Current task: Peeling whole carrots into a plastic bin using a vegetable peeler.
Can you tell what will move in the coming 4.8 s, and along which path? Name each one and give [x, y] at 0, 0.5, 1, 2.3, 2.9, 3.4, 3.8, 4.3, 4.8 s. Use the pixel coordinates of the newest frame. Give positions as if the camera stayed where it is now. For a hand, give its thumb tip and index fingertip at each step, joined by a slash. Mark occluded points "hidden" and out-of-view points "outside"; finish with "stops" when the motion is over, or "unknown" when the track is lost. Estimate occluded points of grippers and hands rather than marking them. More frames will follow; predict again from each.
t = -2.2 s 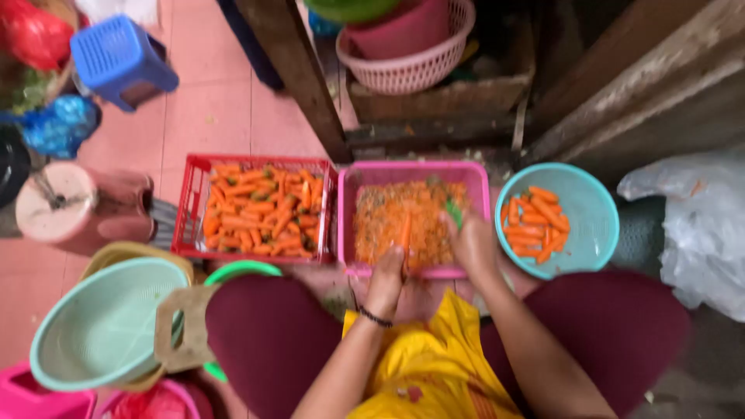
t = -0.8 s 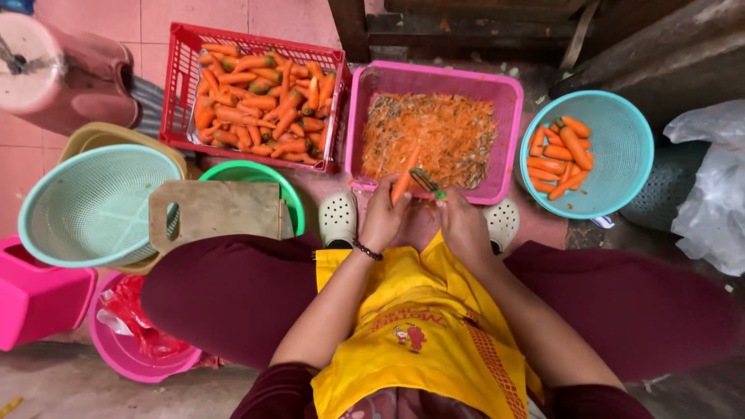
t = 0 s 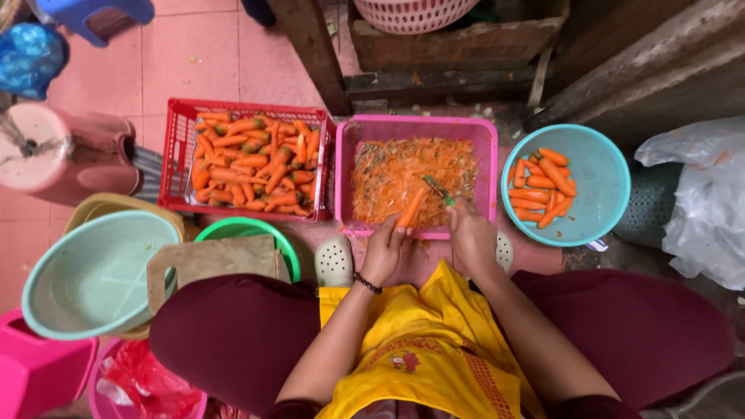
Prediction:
green-handled vegetable peeler: [440, 192] [413, 222] [424, 196] [429, 193] [399, 214] [442, 177] [439, 181] [411, 198] [444, 177]
slender orange carrot: [411, 211] [396, 216] [402, 212] [404, 200] [400, 202] [410, 201] [407, 197] [410, 196] [414, 196]
left hand: [403, 225]/[408, 212] [399, 223]/[396, 210] [397, 221]/[401, 207] [397, 215]/[400, 199] [393, 215]/[398, 204] [401, 218]/[404, 201] stops
right hand: [446, 210]/[453, 210] [421, 234]/[423, 222] [436, 215]/[435, 203] [432, 214]/[438, 206] [408, 228]/[412, 218] [443, 196]/[451, 194] [439, 206]/[449, 198] [420, 215]/[426, 209] [448, 203]/[451, 204]

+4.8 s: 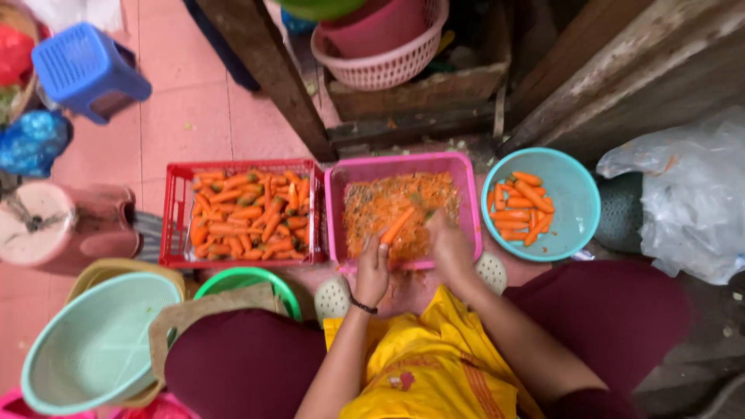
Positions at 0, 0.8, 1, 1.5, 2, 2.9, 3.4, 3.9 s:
green-handled vegetable peeler: [423, 208] [389, 236] [419, 207] [394, 228] [403, 227] [421, 201] [391, 229] [401, 234]
slender orange carrot: [396, 227] [392, 229] [391, 225] [391, 229] [390, 225] [392, 224] [391, 226] [397, 258]
left hand: [383, 244]/[389, 229] [384, 240]/[388, 228] [379, 244]/[385, 230] [386, 243]/[387, 226] [381, 242]/[384, 227] [378, 238]/[387, 225] [373, 233]/[384, 228] [388, 241]/[372, 230]
right hand: [429, 232]/[432, 233] [397, 251]/[402, 239] [423, 224]/[427, 224] [409, 246]/[410, 238] [404, 250]/[412, 244] [426, 216]/[435, 212] [401, 243]/[403, 234] [394, 257]/[398, 235]

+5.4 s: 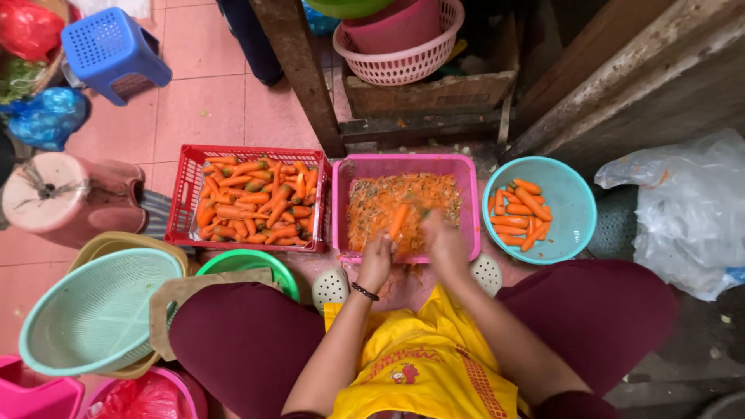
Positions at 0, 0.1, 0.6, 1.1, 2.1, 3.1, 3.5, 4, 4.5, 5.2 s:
green-handled vegetable peeler: [419, 209] [396, 230] [413, 230] [432, 210] [422, 187] [426, 192] [428, 193] [419, 208] [409, 215] [404, 219]
slender orange carrot: [396, 225] [397, 223] [399, 246] [404, 235] [396, 193] [405, 213] [405, 217] [396, 217] [401, 215] [395, 217]
left hand: [387, 236]/[397, 232] [388, 237]/[396, 234] [392, 260]/[398, 257] [395, 249]/[400, 241] [389, 205]/[397, 200] [396, 226]/[402, 228] [395, 229]/[400, 242] [387, 223]/[400, 235] [390, 223]/[403, 235] [393, 231]/[395, 226]
right hand: [422, 225]/[428, 220] [406, 248]/[408, 234] [421, 244]/[422, 246] [438, 224]/[440, 219] [430, 206]/[430, 200] [432, 210]/[438, 209] [433, 209]/[435, 204] [419, 225]/[426, 227] [417, 232]/[415, 232] [410, 233]/[414, 229]

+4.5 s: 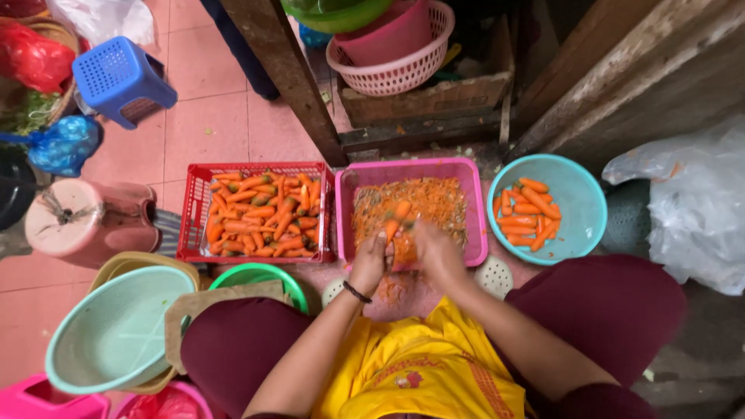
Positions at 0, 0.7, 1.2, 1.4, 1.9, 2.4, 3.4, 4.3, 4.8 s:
green-handled vegetable peeler: [403, 222] [398, 226] [400, 218] [407, 211] [396, 224] [414, 201] [391, 231] [422, 209] [413, 204]
slender orange carrot: [395, 222] [390, 225] [391, 225] [392, 226] [393, 224] [393, 225] [387, 222] [405, 236] [391, 227]
left hand: [384, 231]/[398, 242] [389, 239]/[391, 234] [387, 240]/[389, 232] [391, 238]/[390, 243] [389, 241]/[390, 239] [385, 242]/[393, 246] [380, 237]/[387, 260] [399, 248]/[405, 246] [387, 243]/[394, 232]
right hand: [411, 238]/[410, 238] [404, 240]/[409, 236] [414, 235]/[411, 224] [419, 229]/[416, 214] [412, 240]/[408, 231] [425, 219]/[428, 214] [408, 248]/[405, 238] [412, 217]/[419, 229] [426, 221]/[426, 215]

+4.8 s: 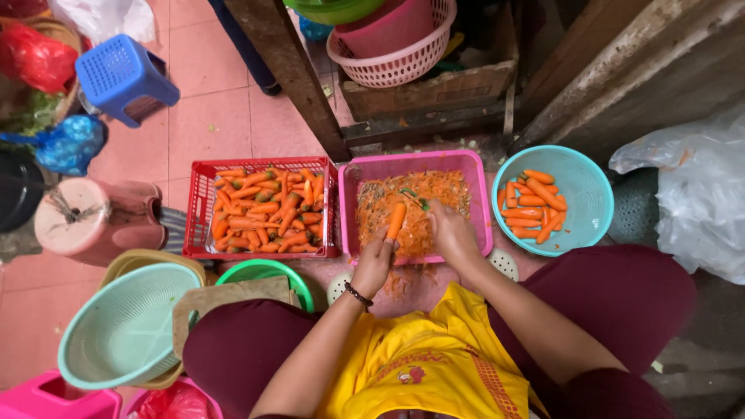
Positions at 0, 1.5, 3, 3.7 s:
green-handled vegetable peeler: [417, 200] [410, 209] [425, 203] [514, 174]
slender orange carrot: [395, 223] [395, 223] [394, 223] [478, 189]
left hand: [391, 239]/[399, 228] [388, 230]/[400, 245] [384, 236]/[397, 242] [402, 246]/[412, 240]
right hand: [430, 217]/[430, 210] [419, 230]/[418, 221] [429, 218]/[434, 220] [489, 182]/[497, 193]

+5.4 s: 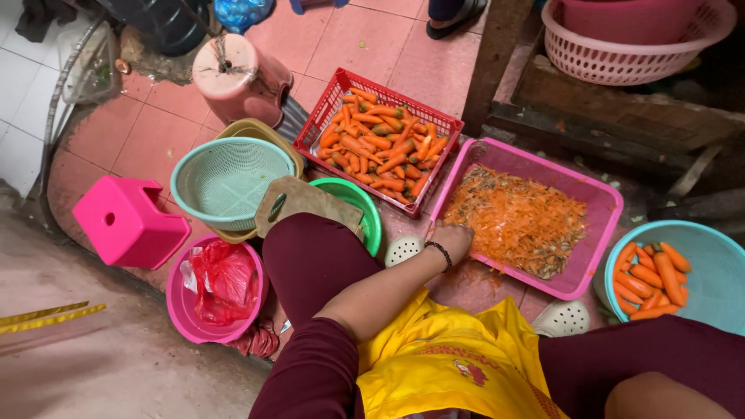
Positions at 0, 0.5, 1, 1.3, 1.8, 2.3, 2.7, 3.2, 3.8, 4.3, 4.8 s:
green-handled vegetable peeler: hidden hidden hidden hidden hidden [499, 221] [565, 237] [546, 241] [536, 228] [512, 238] [533, 227]
thick orange carrot: hidden hidden hidden hidden hidden [452, 142] [519, 243] [517, 242] [505, 231] [505, 239] [505, 233]
left hand: [461, 239]/[466, 238] [418, 175]/[412, 174] [338, 170]/[335, 173] [333, 166]/[331, 166] [329, 159]/[326, 161] [437, 148]/[433, 147] [504, 268]/[505, 244] [512, 259]/[515, 242] [495, 244]/[500, 234] [499, 250]/[504, 232] [494, 245]/[499, 233]

